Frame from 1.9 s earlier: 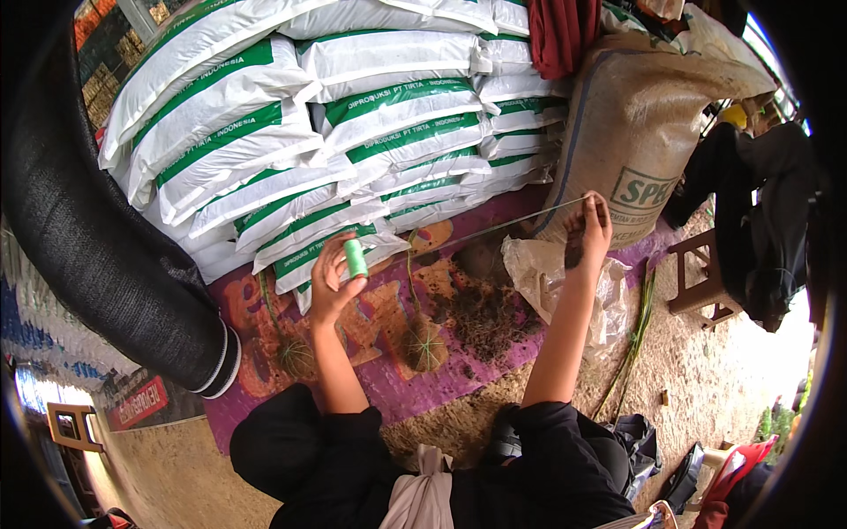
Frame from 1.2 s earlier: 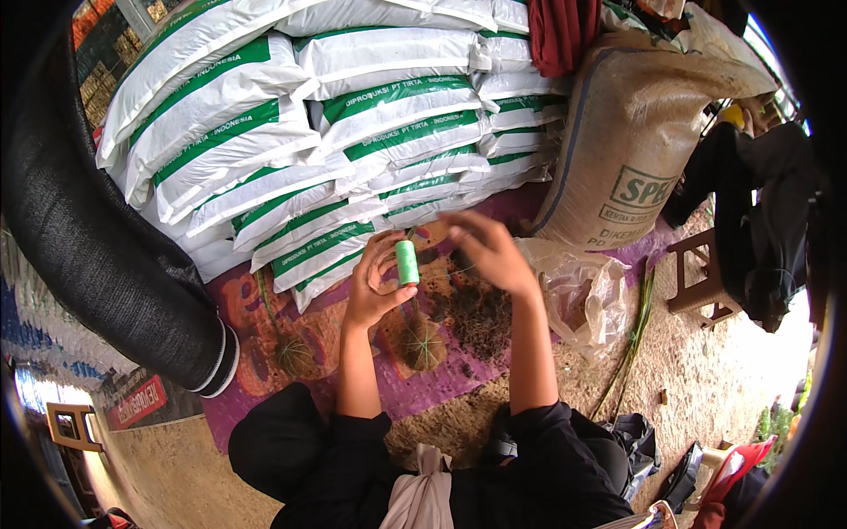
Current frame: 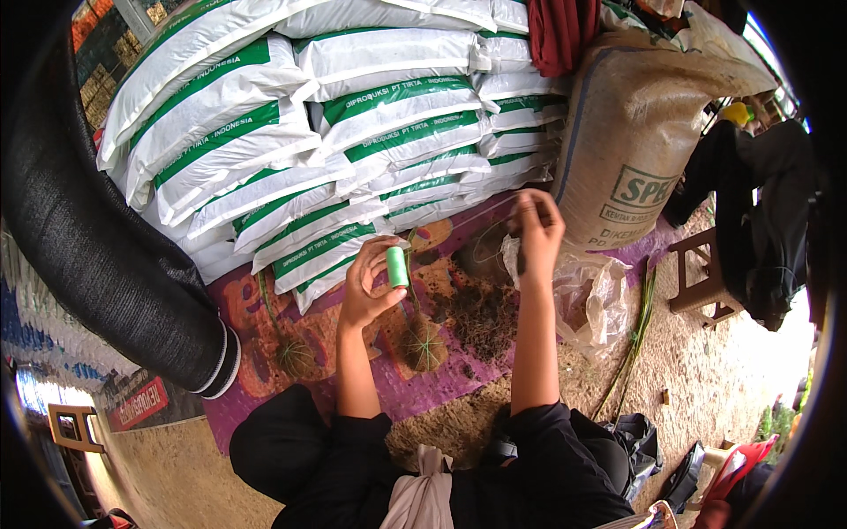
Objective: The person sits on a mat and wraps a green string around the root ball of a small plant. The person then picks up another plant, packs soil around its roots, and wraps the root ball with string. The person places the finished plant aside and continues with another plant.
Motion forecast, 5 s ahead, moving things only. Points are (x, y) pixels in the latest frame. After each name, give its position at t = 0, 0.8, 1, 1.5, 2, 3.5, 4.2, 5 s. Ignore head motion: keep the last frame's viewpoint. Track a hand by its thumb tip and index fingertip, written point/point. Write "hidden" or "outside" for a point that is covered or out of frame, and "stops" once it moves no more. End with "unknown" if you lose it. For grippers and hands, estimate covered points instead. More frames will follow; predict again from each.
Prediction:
green thread spool: (397, 266) (401, 258) (400, 254) (379, 257) (383, 266) (396, 276) (402, 288) (408, 301)
length of green string: (476, 212) (419, 261) (413, 261) (405, 257) (407, 255) (422, 265) (427, 268) (420, 269)
left hand: (404, 291)/(393, 243) (410, 284)/(394, 236) (406, 280)/(395, 233) (393, 253)/(398, 251) (400, 255)/(401, 259) (404, 267)/(398, 271) (384, 320)/(362, 316) (410, 276)/(412, 277)
right hand: (522, 195)/(517, 195) (410, 254)/(405, 245) (410, 267)/(406, 266) (416, 260)/(406, 264) (412, 272)/(410, 264) (431, 264)/(441, 271) (438, 276)/(426, 267) (429, 279)/(420, 271)

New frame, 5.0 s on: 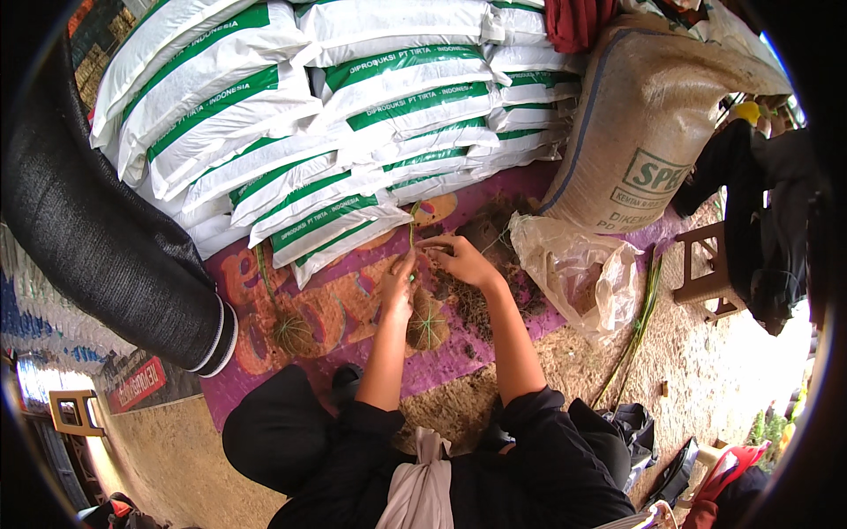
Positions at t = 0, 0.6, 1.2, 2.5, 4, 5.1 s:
plant with fiber-wrapped root ball: (426, 323) (426, 323) (426, 323) (454, 256) (429, 203) (401, 196)
length of green string: (422, 243) (417, 237) (428, 242) (577, 168) (421, 198) (468, 246)
left hand: (412, 251)/(413, 252) (404, 248)/(405, 247) (399, 276)/(399, 283) (446, 278)/(443, 256) (411, 199)/(425, 192) (362, 175)/(394, 164)
right hand: (431, 255)/(422, 245) (425, 246)/(421, 233) (431, 247)/(431, 246) (592, 185)/(587, 184) (431, 229)/(421, 212) (498, 267)/(499, 270)

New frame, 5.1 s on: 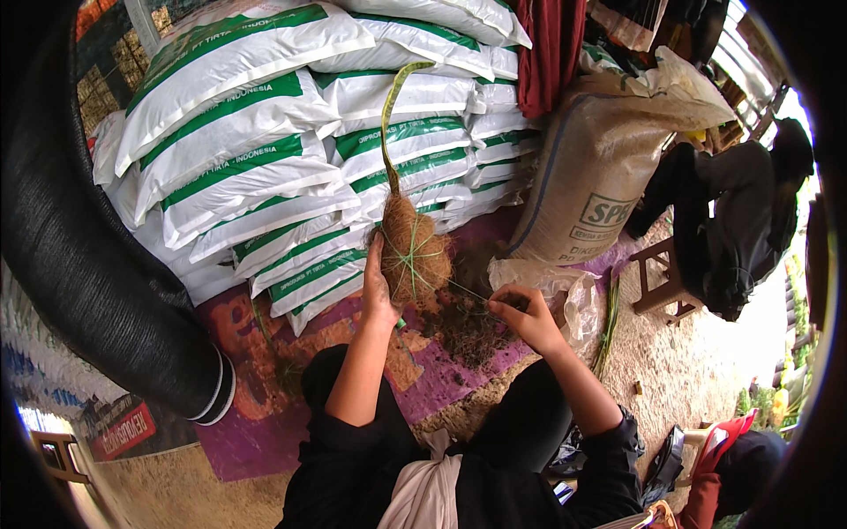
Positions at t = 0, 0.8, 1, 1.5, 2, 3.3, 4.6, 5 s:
plant with fiber-wrapped root ball: (413, 254) (443, 271) (434, 265) (427, 261) (438, 266) (467, 322) (478, 329) (467, 308)
length of green string: (466, 290) (476, 287) (471, 297) (478, 313) (475, 296) (455, 268) (464, 263) (465, 287)
left hand: (377, 236)/(399, 225) (410, 246)/(429, 238) (403, 241)/(422, 235) (393, 236)/(417, 231) (406, 240)/(432, 235) (447, 290)/(460, 286) (465, 288)/(471, 289) (444, 272)/(449, 277)
right hand: (491, 304)/(491, 306) (478, 297)/(473, 295) (491, 313)/(487, 314) (510, 339)/(509, 341) (491, 299)/(484, 301) (429, 229)/(422, 221) (461, 262)/(465, 254) (432, 251)/(430, 241)

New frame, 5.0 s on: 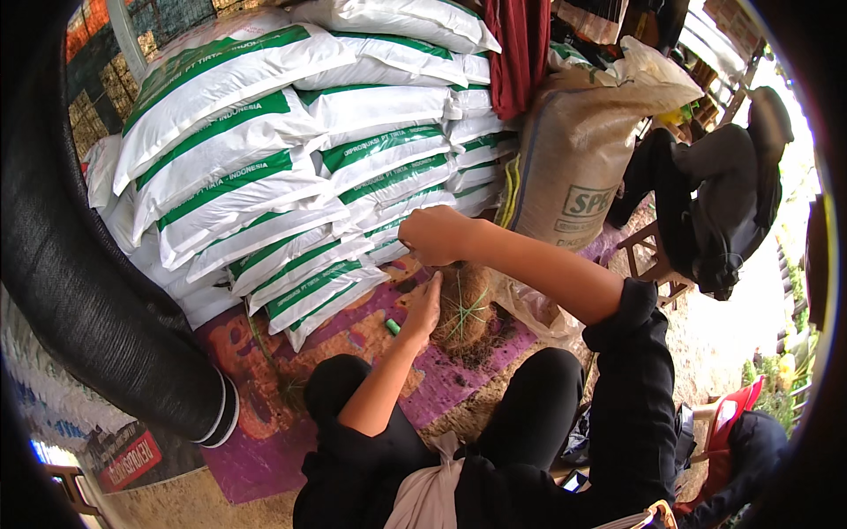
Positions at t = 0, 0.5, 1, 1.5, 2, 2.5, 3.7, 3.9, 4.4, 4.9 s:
plant with fiber-wrapped root ball: (462, 305) (448, 293) (426, 271) (421, 266) (410, 265) (410, 267) (418, 269) (417, 268) (422, 269) (425, 269)
length of green string: (458, 284) (443, 274) (453, 271) (490, 296) (504, 263) (467, 278) (451, 299) (460, 300) (439, 316) (473, 294)
left hand: (436, 273)/(442, 278) (418, 262)/(425, 263) (390, 251)/(412, 250) (382, 247)/(408, 243) (374, 250)/(400, 242) (375, 251)/(400, 243) (378, 252)/(404, 246) (378, 251)/(404, 245) (387, 250)/(412, 244) (392, 251)/(414, 245)
right hand: (423, 253)/(420, 244) (430, 236)/(435, 230) (472, 284)/(474, 277) (531, 330)/(529, 324) (634, 264)/(635, 269) (587, 245)/(590, 232) (463, 306)/(461, 302) (475, 305)/(475, 303) (455, 328)/(452, 320) (486, 298)/(487, 296)

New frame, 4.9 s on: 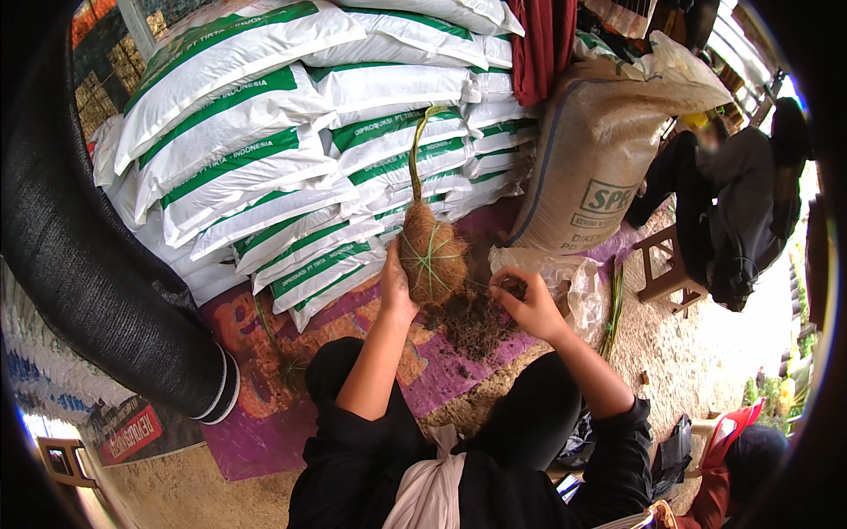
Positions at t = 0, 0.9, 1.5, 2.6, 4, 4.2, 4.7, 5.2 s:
plant with fiber-wrapped root ball: (431, 257) (459, 288) (443, 275) (464, 293) (479, 326) (483, 327) (456, 297) (428, 257)
length of green string: (479, 287) (471, 264) (474, 268) (472, 262) (476, 282) (478, 275) (450, 292) (509, 282)
left hand: (397, 236)/(421, 230) (427, 258)/(458, 256) (409, 252)/(439, 248) (432, 265)/(463, 263) (469, 291)/(480, 297) (468, 288)/(476, 293) (433, 263)/(446, 266) (397, 246)/(420, 239)
right hand: (493, 292)/(493, 289) (468, 286)/(465, 271) (487, 273)/(485, 267) (474, 282)/(470, 265) (447, 276)/(482, 286) (470, 263)/(485, 262) (451, 277)/(450, 273) (582, 299)/(582, 299)

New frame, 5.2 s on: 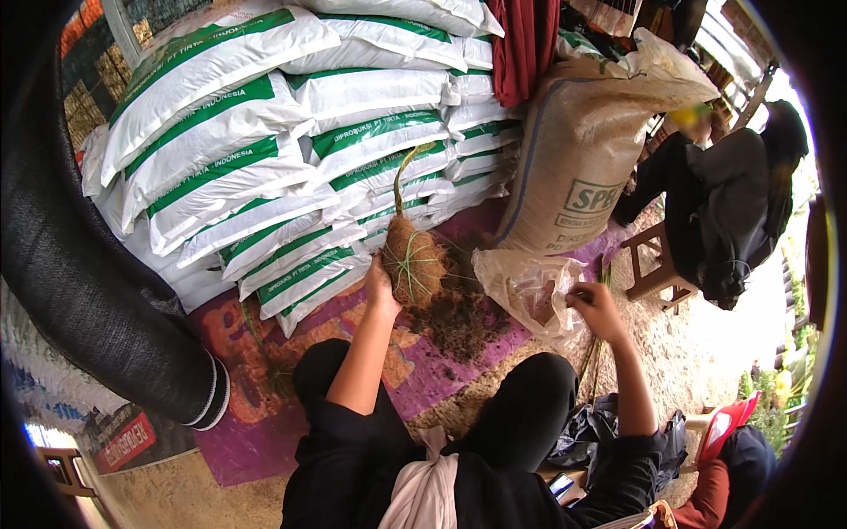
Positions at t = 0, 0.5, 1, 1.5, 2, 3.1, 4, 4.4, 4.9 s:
plant with fiber-wrapped root ball: (413, 261) (414, 265) (414, 265) (423, 269) (444, 269) (442, 266) (470, 308) (458, 310) (469, 316)
length of green string: (494, 284) (474, 304) (461, 283) (462, 292) (469, 284) (459, 278) (461, 272) (479, 301) (468, 283)
left hand: (382, 250)/(404, 243) (379, 251)/(403, 241) (378, 250)/(401, 242) (390, 250)/(414, 243) (394, 260)/(422, 251) (416, 256)/(420, 253) (444, 287)/(463, 286) (451, 292)/(446, 280) (467, 302)/(453, 269)
right hand: (568, 301)/(568, 300) (510, 288)/(511, 259) (480, 294)/(486, 314) (480, 296)/(482, 307) (471, 292)/(472, 296) (469, 290)/(471, 297) (459, 243)/(470, 242) (517, 297)/(518, 278) (431, 257)/(449, 276)

